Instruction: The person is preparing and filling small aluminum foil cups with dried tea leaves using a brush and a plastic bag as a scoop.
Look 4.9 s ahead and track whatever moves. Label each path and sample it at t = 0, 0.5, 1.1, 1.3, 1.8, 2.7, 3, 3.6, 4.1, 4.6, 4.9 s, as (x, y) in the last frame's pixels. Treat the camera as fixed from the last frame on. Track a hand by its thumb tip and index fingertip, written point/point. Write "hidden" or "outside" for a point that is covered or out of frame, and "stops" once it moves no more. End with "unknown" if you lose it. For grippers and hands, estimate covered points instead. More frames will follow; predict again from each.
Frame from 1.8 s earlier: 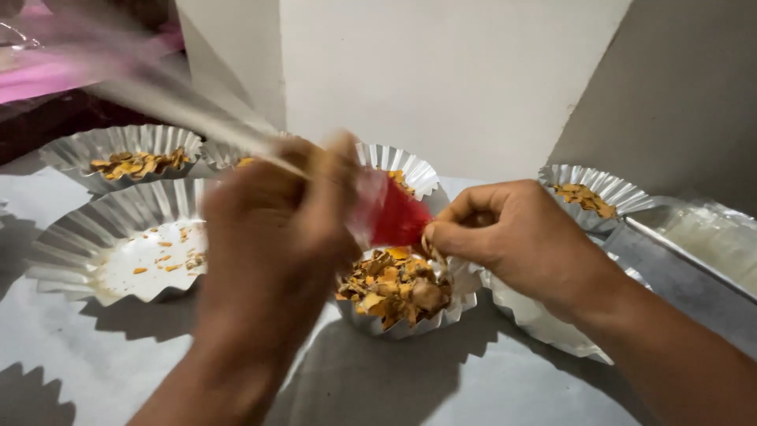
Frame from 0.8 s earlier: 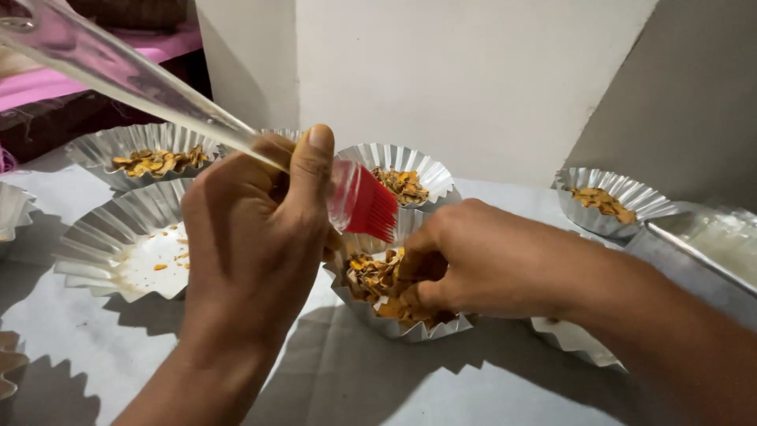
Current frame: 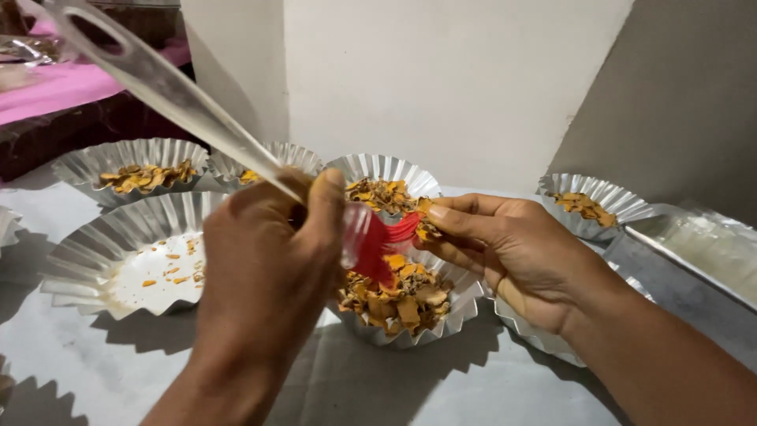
red silicone brush with clear handle: (248, 154) (216, 148) (180, 143) (191, 145) (191, 147) (220, 149) (223, 147) (217, 142) (218, 144) (193, 145) (185, 148)
bunch of dried orange-brown tea pieces: (393, 296) (393, 296) (393, 296) (393, 296) (397, 299) (412, 225) (413, 227) (524, 241) (536, 318) stops
left hand: (339, 177)/(353, 228) (308, 158)/(324, 214) (266, 126)/(290, 188) (285, 133)/(303, 212) (290, 141)/(313, 211) (310, 164)/(330, 203) (321, 158)/(341, 203) (303, 142)/(311, 232) (308, 145)/(318, 222) (286, 130)/(315, 188) (299, 133)/(326, 189)
right hand: (436, 218)/(428, 211) (524, 267)/(521, 284) (391, 292)/(391, 294) (409, 277)/(407, 291) (399, 262)/(397, 268) (419, 202)/(419, 196) (421, 202)/(414, 201) (526, 198)/(507, 192) (415, 322)/(406, 305) (420, 222)/(407, 230) (437, 204)/(414, 201)

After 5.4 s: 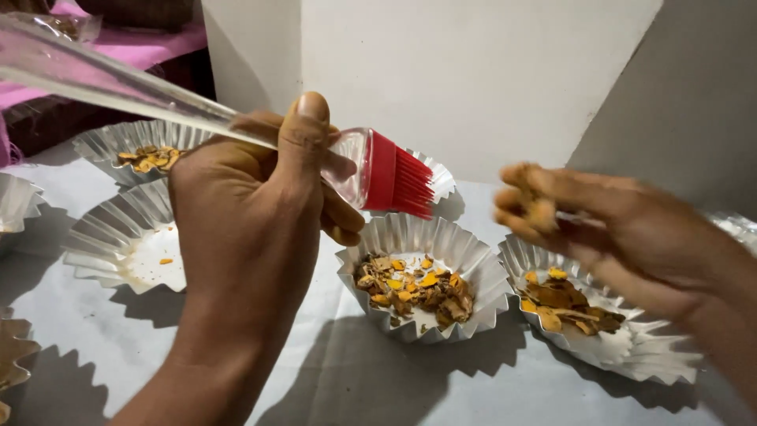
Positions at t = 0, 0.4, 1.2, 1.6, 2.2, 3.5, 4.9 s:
red silicone brush with clear handle: (219, 120) (222, 121) (222, 121) (262, 118) (227, 113) (206, 114) (386, 164)
left hand: (318, 96)/(352, 169) (310, 100)/(339, 170) (311, 96)/(347, 167) (361, 126)/(380, 182) (315, 96)/(349, 206) (299, 84)/(336, 164) (446, 219)/(442, 234)
right hand: (537, 185)/(508, 186) (486, 235)/(477, 211) (451, 217)/(430, 214) (455, 214)/(427, 215) (569, 253)/(544, 250) (449, 221)/(436, 223) (549, 238)/(534, 239)

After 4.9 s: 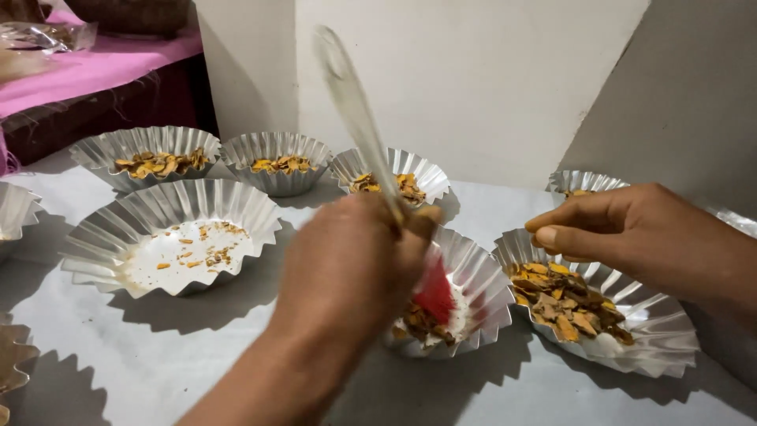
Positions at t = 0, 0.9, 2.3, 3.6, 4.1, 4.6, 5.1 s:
red silicone brush with clear handle: (376, 166) (200, 110) (289, 136) (217, 107) (213, 102) (218, 112) (223, 126)
left hand: (435, 218)/(433, 234) (279, 100)/(305, 148) (371, 166)/(387, 199) (303, 101)/(315, 170) (303, 107)/(263, 202) (303, 113)/(252, 209) (316, 120)/(343, 166)
right hand: (538, 235)/(525, 237) (395, 320)/(376, 298) (551, 243)/(527, 243) (370, 318)/(353, 295) (384, 312)/(373, 316) (420, 308)/(410, 321) (459, 217)/(440, 209)

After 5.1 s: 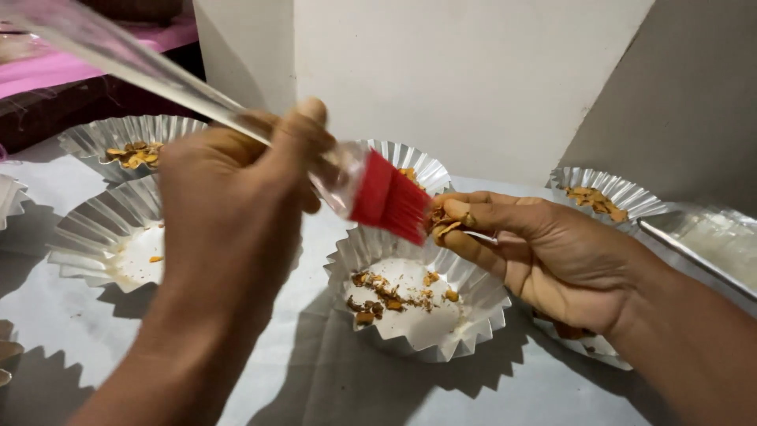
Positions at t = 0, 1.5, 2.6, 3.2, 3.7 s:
red silicone brush with clear handle: (225, 112) (285, 134) (215, 98) (230, 105) (231, 110)
left hand: (322, 109)/(348, 157) (358, 172)/(360, 208) (298, 102)/(258, 200) (323, 103)/(343, 152) (254, 15)/(292, 96)
right hand: (464, 211)/(444, 203) (545, 242)/(507, 223) (376, 305)/(375, 313) (456, 212)/(444, 200) (556, 260)/(548, 267)

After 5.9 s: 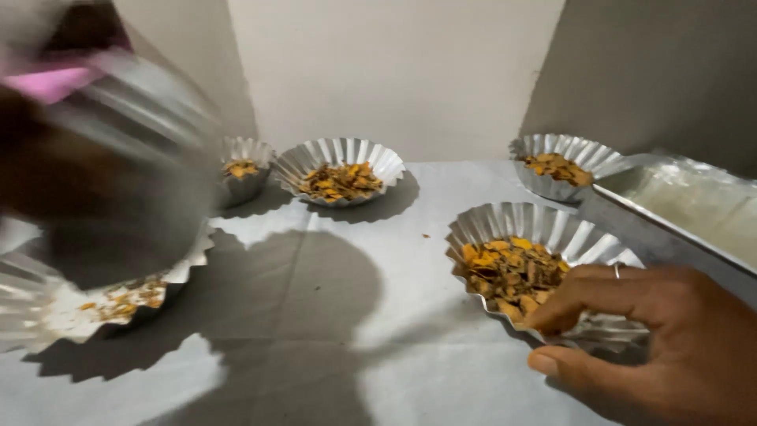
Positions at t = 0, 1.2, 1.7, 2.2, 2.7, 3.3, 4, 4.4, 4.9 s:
red silicone brush with clear handle: hidden (312, 299) (229, 319) stops
round fluted aluminum cup: hidden (323, 281) (263, 295) stops
oval fluted aluminum cup: (546, 278) (499, 271) stops
small clear plastic bag: hidden hidden hidden (587, 231) (556, 293) (573, 306) (547, 335) (563, 326) (651, 308)
bunch of dried orange-brown tea pieces: (516, 278) (516, 278) (516, 278) (516, 278) (516, 278) (516, 278) (516, 278) (516, 278) (483, 264)

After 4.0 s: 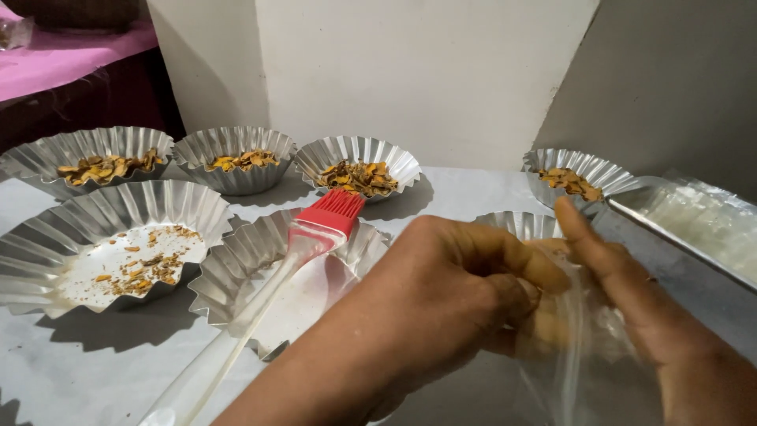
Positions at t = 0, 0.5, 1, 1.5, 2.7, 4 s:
oval fluted aluminum cup: (544, 266) (544, 266) (544, 266) (491, 269) (466, 261) (450, 264)
small clear plastic bag: (582, 343) (594, 336) (666, 328) (679, 244) (540, 251) (538, 250)
bunch of dried orange-brown tea pieces: (542, 294) (542, 294) (511, 277) (486, 263) (472, 279) (432, 268)
left hand: (528, 297)/(564, 295) (513, 360)/(597, 323) (597, 296)/(632, 298) (472, 319)/(482, 316) (431, 287)/(444, 264) (468, 156)/(469, 154)
right hand: (454, 274)/(476, 114) (690, 395)/(570, 226) (648, 333)/(612, 271) (655, 275)/(655, 169) (514, 296)/(524, 192) (475, 282)/(498, 205)

